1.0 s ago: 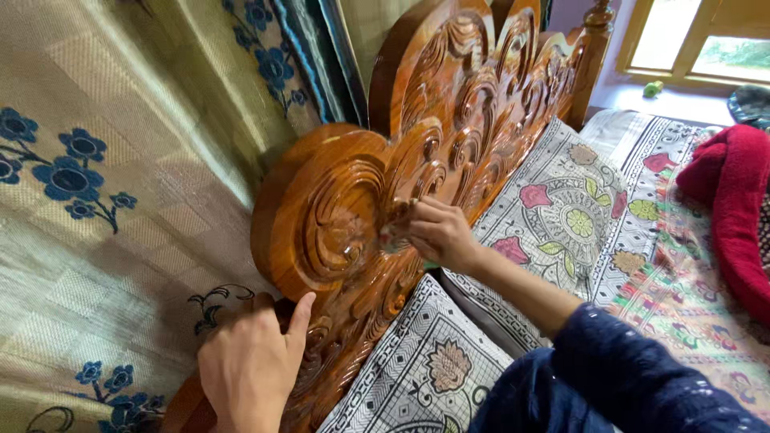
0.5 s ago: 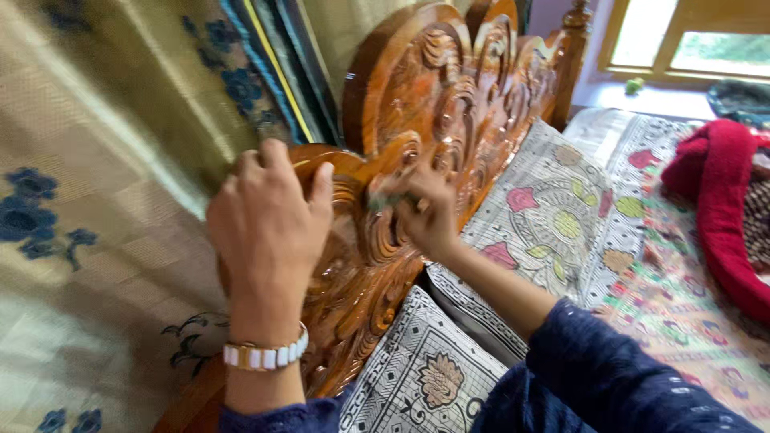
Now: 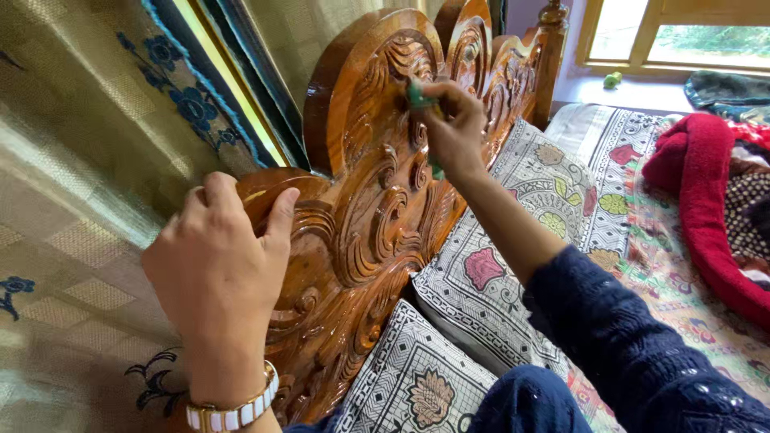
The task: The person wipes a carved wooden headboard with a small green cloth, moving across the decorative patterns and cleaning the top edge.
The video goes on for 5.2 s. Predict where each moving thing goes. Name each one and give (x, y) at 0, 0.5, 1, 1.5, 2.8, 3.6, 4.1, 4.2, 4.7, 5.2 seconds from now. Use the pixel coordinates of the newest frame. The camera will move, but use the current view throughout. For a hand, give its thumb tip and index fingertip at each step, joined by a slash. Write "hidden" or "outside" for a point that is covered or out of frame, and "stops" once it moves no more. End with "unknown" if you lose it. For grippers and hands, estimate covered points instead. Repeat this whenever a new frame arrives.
small green cloth: (420, 101) (412, 105) (406, 205) (357, 198) (397, 275) (409, 239) (399, 228) (402, 207) (391, 226) (390, 184)
left hand: (291, 192)/(229, 207) (296, 188)/(234, 197) (292, 188)/(232, 199) (253, 198)/(210, 194) (308, 174)/(246, 184) (315, 172)/(261, 171) (294, 219)/(231, 171) (293, 224)/(227, 174) (290, 270)/(204, 247) (290, 274)/(201, 254)
right hand: (415, 102)/(415, 104) (426, 94)/(416, 93) (411, 204)/(408, 201) (376, 204)/(373, 194) (399, 275)/(396, 270) (415, 229)/(397, 232) (392, 224)/(386, 221) (416, 195)/(401, 202) (389, 224)/(390, 226) (390, 177)/(390, 169)

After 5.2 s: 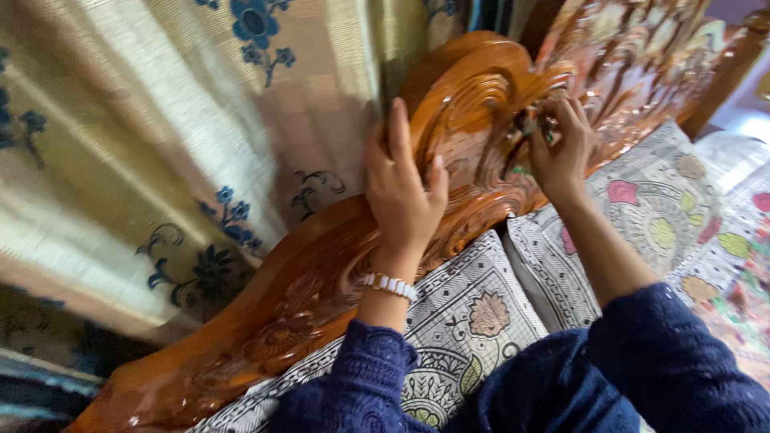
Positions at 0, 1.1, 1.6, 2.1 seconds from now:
small green cloth: (529, 127) (519, 149) (505, 237) (492, 297)
fluffy lavender-grey earmuffs: hidden (463, 420) (478, 431) (459, 295)
left hand: (436, 155)/(395, 103) (443, 239)/(410, 190) (484, 405)/(494, 397) (490, 336)/(496, 325)
right hand: (533, 121)/(537, 112) (525, 137)/(522, 129) (505, 231)/(499, 223) (505, 280)/(494, 268)

